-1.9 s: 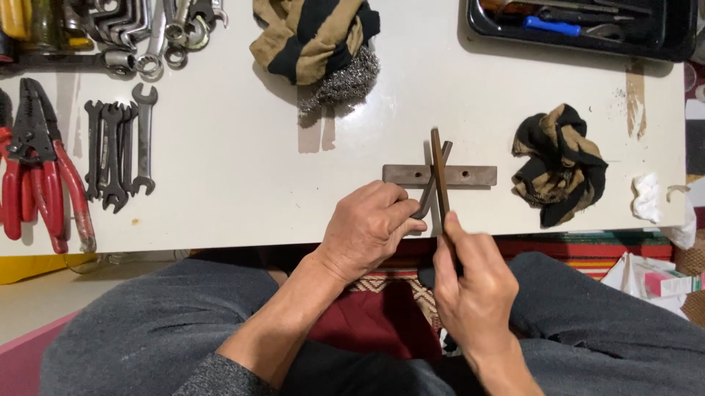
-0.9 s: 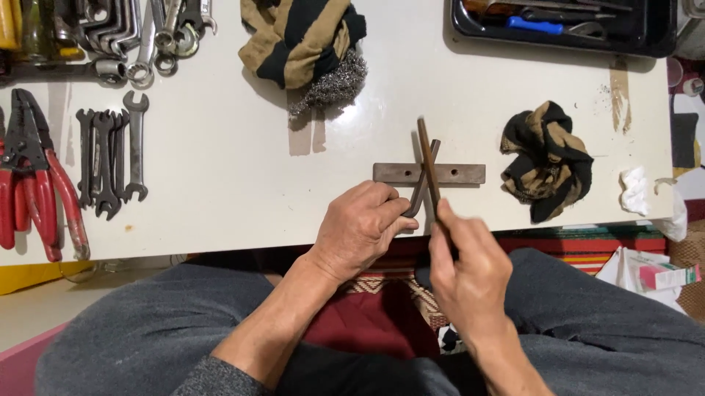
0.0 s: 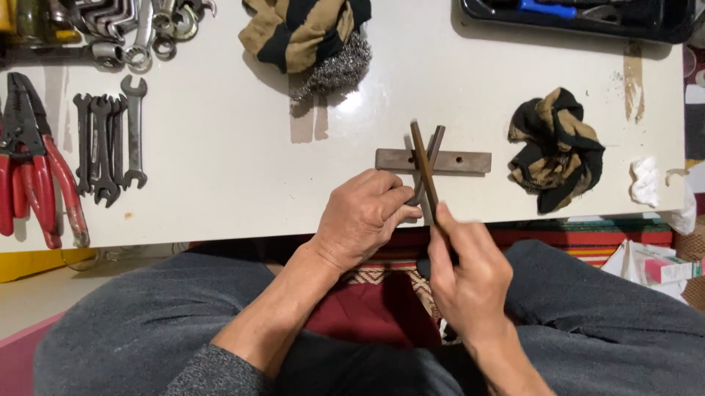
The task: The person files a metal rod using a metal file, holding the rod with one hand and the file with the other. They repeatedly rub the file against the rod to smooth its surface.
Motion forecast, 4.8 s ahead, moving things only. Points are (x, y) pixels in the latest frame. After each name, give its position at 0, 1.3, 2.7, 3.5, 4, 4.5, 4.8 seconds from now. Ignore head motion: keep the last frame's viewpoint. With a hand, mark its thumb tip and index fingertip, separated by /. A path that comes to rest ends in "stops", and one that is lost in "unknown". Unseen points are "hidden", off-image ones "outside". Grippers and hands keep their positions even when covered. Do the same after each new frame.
metal file: (428, 187) (428, 207) (444, 141) (447, 150) (450, 133) (449, 144) (459, 166)
right hand: (438, 229)/(439, 205) (438, 250)/(439, 225) (444, 173)/(444, 155) (448, 187)/(450, 166) (450, 167)/(453, 146) (453, 174)/(450, 156) (458, 199)/(461, 178)

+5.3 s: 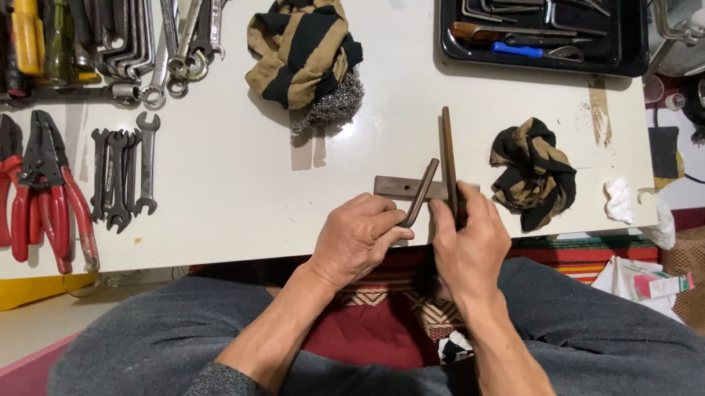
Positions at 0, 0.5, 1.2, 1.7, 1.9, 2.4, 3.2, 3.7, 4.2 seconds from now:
metal file: (451, 173) (444, 176) (440, 171) (438, 182) (428, 214) (423, 214) (418, 216) (413, 204) (407, 212)
L-shaped metal rod (hex key): (422, 195) (422, 192) (421, 192) (417, 190) (417, 188) (415, 186) (415, 182) stops
flat brown block with two holes: (427, 189) (430, 160) stops
left hand: (413, 229)/(406, 216) (416, 227)/(407, 218) (410, 230)/(407, 218) (405, 224)/(402, 214) (405, 223)/(405, 214) (404, 214)/(404, 211) (395, 215)/(401, 204) stops
right hand: (433, 200)/(457, 183) (442, 210)/(451, 188) (448, 200)/(450, 179) (446, 219)/(448, 194) (436, 254)/(438, 230) (428, 242)/(427, 228) (426, 257)/(428, 233) (417, 248)/(420, 225) (413, 253)/(418, 229)

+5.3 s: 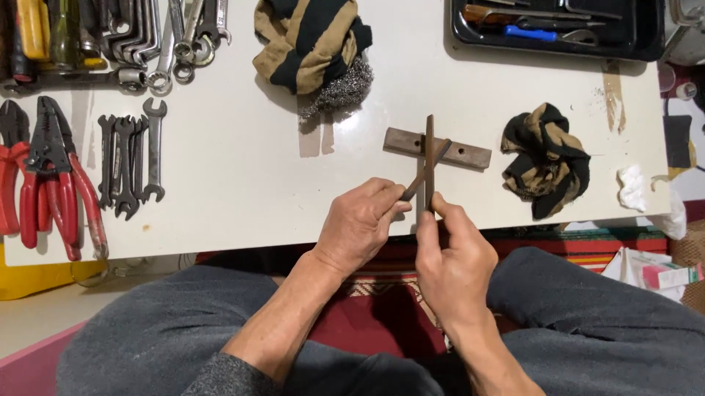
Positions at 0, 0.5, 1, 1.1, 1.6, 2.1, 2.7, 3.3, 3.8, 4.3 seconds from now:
metal file: (430, 180) (422, 199) (431, 165) (428, 180) (433, 186) (447, 159) (437, 174) (438, 177) (450, 158) (444, 174)
right hand: (427, 218)/(432, 198) (424, 236)/(430, 213) (428, 196)/(430, 184) (428, 215)/(432, 192) (435, 221)/(439, 201) (443, 184)/(447, 171) (440, 206)/(442, 186) (435, 207)/(438, 194) (449, 181)/(453, 168) (440, 205)/(444, 190)

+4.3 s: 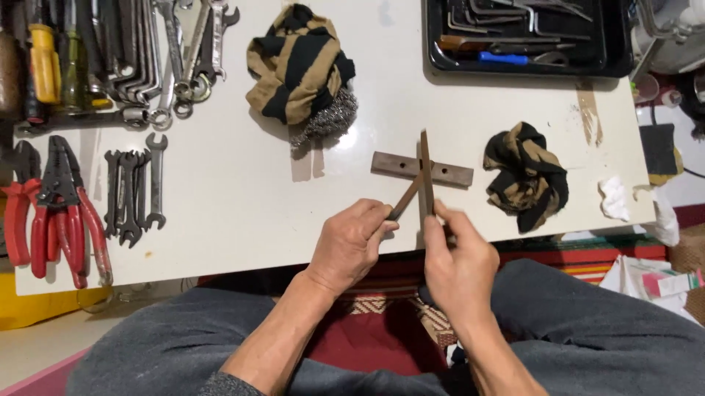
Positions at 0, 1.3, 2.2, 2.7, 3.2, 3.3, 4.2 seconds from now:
metal file: (428, 194) (428, 198) (433, 186) (433, 193) (432, 175) (424, 199) (416, 200)
right hand: (426, 223)/(430, 209) (429, 225)/(431, 209) (436, 207)/(435, 195) (436, 219)/(439, 204) (438, 200)/(439, 184) (426, 227)/(425, 217) (420, 225)/(421, 219)

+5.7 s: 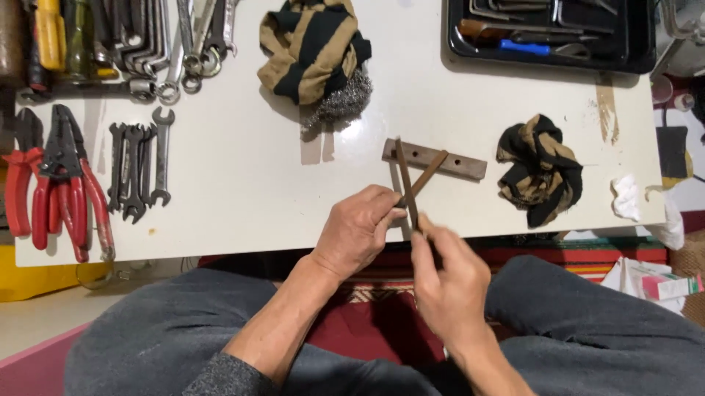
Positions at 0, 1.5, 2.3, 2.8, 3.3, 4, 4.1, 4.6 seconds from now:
metal file: (411, 202) (436, 185) (441, 170) (439, 176) (444, 163) (428, 196) (438, 168) (426, 203)
right hand: (419, 241)/(420, 223) (432, 213)/(434, 198) (442, 196)/(444, 185) (437, 204)/(442, 190) (444, 187)/(447, 173) (425, 224)/(427, 214) (441, 194)/(438, 181) (429, 235)/(426, 222)

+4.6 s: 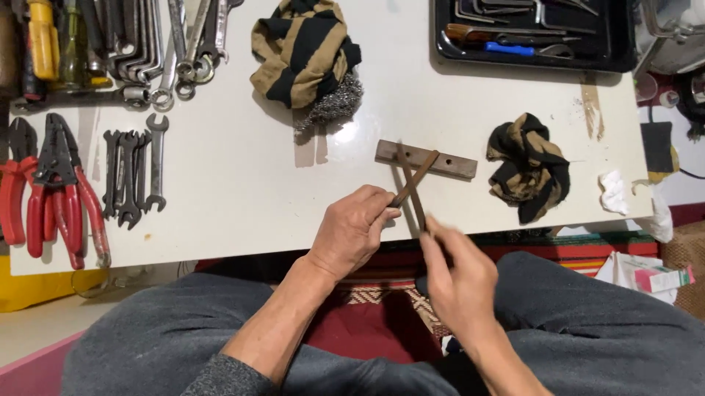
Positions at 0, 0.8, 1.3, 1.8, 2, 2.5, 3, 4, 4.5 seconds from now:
metal file: (418, 205) (426, 211) (403, 207) (408, 216) (405, 194) (409, 213) (412, 204) (412, 209) (409, 217)
left hand: (398, 210)/(398, 206) (384, 213)/(396, 203) (390, 211)/(394, 206) (392, 210)/(392, 211) (400, 208)/(398, 205) (390, 212)/(394, 203) stops
right hand: (421, 237)/(419, 223) (445, 242)/(439, 217) (420, 239)/(415, 217) (423, 251)/(417, 228) (417, 225)/(412, 211) (425, 248)/(422, 225) (420, 240)/(419, 221) (418, 246)/(420, 226) (412, 252)/(416, 230)

